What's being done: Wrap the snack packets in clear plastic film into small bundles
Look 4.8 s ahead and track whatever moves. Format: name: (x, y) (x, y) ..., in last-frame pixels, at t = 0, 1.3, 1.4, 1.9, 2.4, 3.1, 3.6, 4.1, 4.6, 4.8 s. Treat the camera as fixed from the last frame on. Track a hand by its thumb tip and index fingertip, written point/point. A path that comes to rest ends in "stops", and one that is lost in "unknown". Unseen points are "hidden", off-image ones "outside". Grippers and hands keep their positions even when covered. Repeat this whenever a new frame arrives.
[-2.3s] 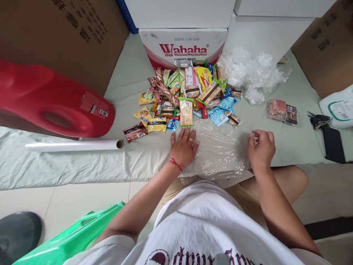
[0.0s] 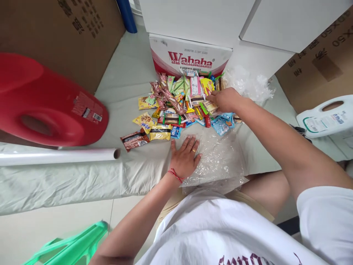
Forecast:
clear plastic film sheet: (215, 158) (213, 161) (211, 162) (207, 147) (210, 145) (212, 150) (207, 154) (221, 148) (218, 148) (216, 147)
green-edged cracker packet: (210, 107) (214, 151) (214, 151) (214, 151) (217, 151) (210, 154) (205, 151) (212, 147) stops
left hand: (200, 154)/(199, 141) (194, 182)/(199, 166) (188, 194)/(198, 184) (183, 144)/(180, 146) (214, 160)/(220, 154) (207, 160)/(211, 158) (190, 149)/(183, 149) (212, 150)/(211, 150) (210, 157)/(213, 149) (208, 157)/(212, 149)
right hand: (210, 111)/(208, 100) (234, 186)/(229, 169) (236, 183)/(227, 177) (234, 147)/(231, 148) (214, 127)/(212, 124) (217, 159)/(211, 157) (214, 172)/(216, 171) (221, 166)/(218, 169) (230, 143)/(228, 143) (228, 142)/(228, 146)

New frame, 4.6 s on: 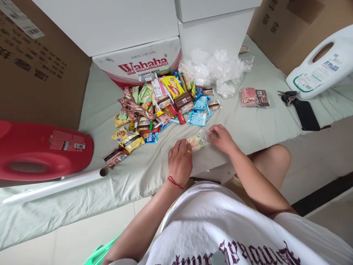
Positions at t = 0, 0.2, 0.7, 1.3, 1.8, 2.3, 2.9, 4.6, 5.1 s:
clear plastic film sheet: (197, 141) (195, 141) (180, 145) (190, 143) (221, 143) (260, 107) (265, 99) (248, 51) (248, 51)
green-edged cracker packet: (194, 142) (194, 143) (179, 145) (190, 143) (221, 143) (260, 107) (265, 99) (248, 51) (248, 51)
wrapped pink and brown snack bundle: (254, 97) (254, 97) (254, 97) (254, 97) (254, 97) (254, 97) (251, 90) (244, 43) (244, 43)
clear plastic film sheet: hidden hidden hidden hidden hidden hidden hidden (226, 118) (196, 132)
left hand: (188, 152)/(192, 144) (187, 153)/(192, 144) (185, 158)/(192, 144) (190, 158)/(191, 144) (221, 145)/(223, 144) (207, 151)/(209, 148) (206, 150)/(211, 153) (216, 117)/(219, 119) (187, 131)/(184, 128)
right hand: (207, 132)/(208, 134) (205, 133)/(208, 137) (187, 145)/(187, 147) (210, 159)/(205, 160) (222, 145)/(220, 143) (263, 104)/(266, 104) (245, 99)/(253, 90) unknown

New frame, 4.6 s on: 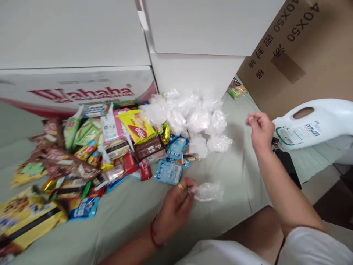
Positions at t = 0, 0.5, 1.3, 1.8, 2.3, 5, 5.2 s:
clear plastic film sheet: (207, 192) (161, 214) (146, 205) (146, 209) (141, 210) (194, 216) (184, 217)
left hand: (194, 189)/(198, 190) (143, 220)/(144, 200) (144, 217)/(152, 215) (139, 233)/(142, 220) (106, 214)/(120, 209) (171, 224)/(179, 220) (167, 206)/(172, 193)

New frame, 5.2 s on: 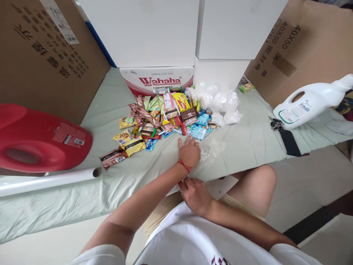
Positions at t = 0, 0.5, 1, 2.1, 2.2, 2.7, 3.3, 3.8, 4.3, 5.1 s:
clear plastic film sheet: (208, 156) (198, 162) (199, 164) (193, 164) (194, 165) (192, 166) (194, 165) (194, 164) (192, 163) (189, 163)
small pale pink snack packet: hidden hidden hidden (190, 115) (195, 117) (182, 159) (190, 165) (187, 170) (183, 167) (186, 162)
small green and tan snack packet: hidden hidden hidden (186, 124) (186, 124) (186, 124) (189, 129) (183, 163) (183, 162) (188, 157)
left hand: (198, 147)/(199, 145) (194, 155)/(190, 144) (188, 156)/(183, 144) (177, 158)/(175, 146) (177, 158)/(175, 146) (173, 157)/(175, 146) (180, 160)/(174, 147) (179, 159)/(174, 146) (176, 157)/(174, 146) (162, 185)/(168, 185)
right hand: (182, 188)/(178, 185) (206, 146)/(215, 137) (229, 167)/(232, 161) (195, 118)/(194, 115) (199, 119)/(198, 116) (190, 153)/(193, 159) (191, 136)/(194, 128) (186, 174)/(187, 159) (189, 169)/(184, 156) (213, 172)/(207, 173)

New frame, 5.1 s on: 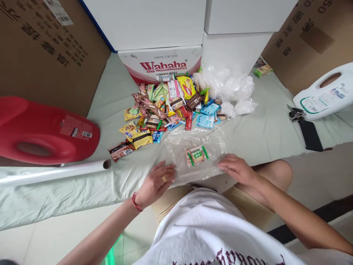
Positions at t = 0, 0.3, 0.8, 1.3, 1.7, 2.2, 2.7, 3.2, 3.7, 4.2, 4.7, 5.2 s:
clear plastic film sheet: (197, 156) (191, 147) (192, 146) (189, 149) (187, 156) (189, 158) (189, 156) (187, 157) (190, 156) (200, 158) (205, 157) (195, 155)
small pale pink snack packet: (195, 160) (195, 160) (191, 159) (187, 159) (185, 159) (187, 159) (188, 158) (185, 161) (188, 159) hidden hidden hidden
left hand: (171, 178)/(176, 178) (164, 148)/(161, 149) (193, 162)/(202, 152) (194, 158)/(201, 150) (163, 161)/(171, 157) (179, 158)/(174, 152) (165, 162)/(155, 157) (168, 156)/(166, 159) (169, 152)/(165, 153) (198, 164)/(199, 152) (196, 164)/(201, 153) (196, 165)/(204, 156)
right hand: (222, 167)/(216, 167) (215, 142)/(215, 144) (199, 131)/(198, 126) (196, 138)/(194, 140) (197, 165)/(198, 169) (197, 164)/(199, 168) (198, 164)/(199, 167) (196, 167)/(191, 145) (193, 167)/(187, 166) (200, 168)/(196, 170) (214, 151)/(217, 152) (197, 145)/(202, 149)

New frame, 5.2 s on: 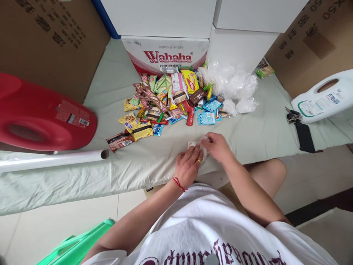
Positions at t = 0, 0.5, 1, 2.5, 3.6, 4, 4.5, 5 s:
clear plastic film sheet: (199, 149) (191, 148) (196, 144) hidden (258, 59) stops
small pale pink snack packet: hidden (190, 149) (196, 146) hidden (258, 60) stops
small green and tan snack packet: (197, 148) (192, 147) (197, 142) hidden (259, 57) stops
clear plastic film sheet: hidden hidden hidden hidden (212, 127) (213, 128) (211, 132) (219, 133)
left hand: (197, 160)/(204, 152) (178, 161)/(183, 156) (191, 153)/(192, 142) (247, 163)/(243, 161) (208, 128)/(207, 134) (210, 130)/(209, 134) (213, 133)/(210, 137) (200, 123)/(200, 127)
right hand: (199, 140)/(204, 145) (182, 158)/(182, 151) (218, 157)/(213, 159) unknown

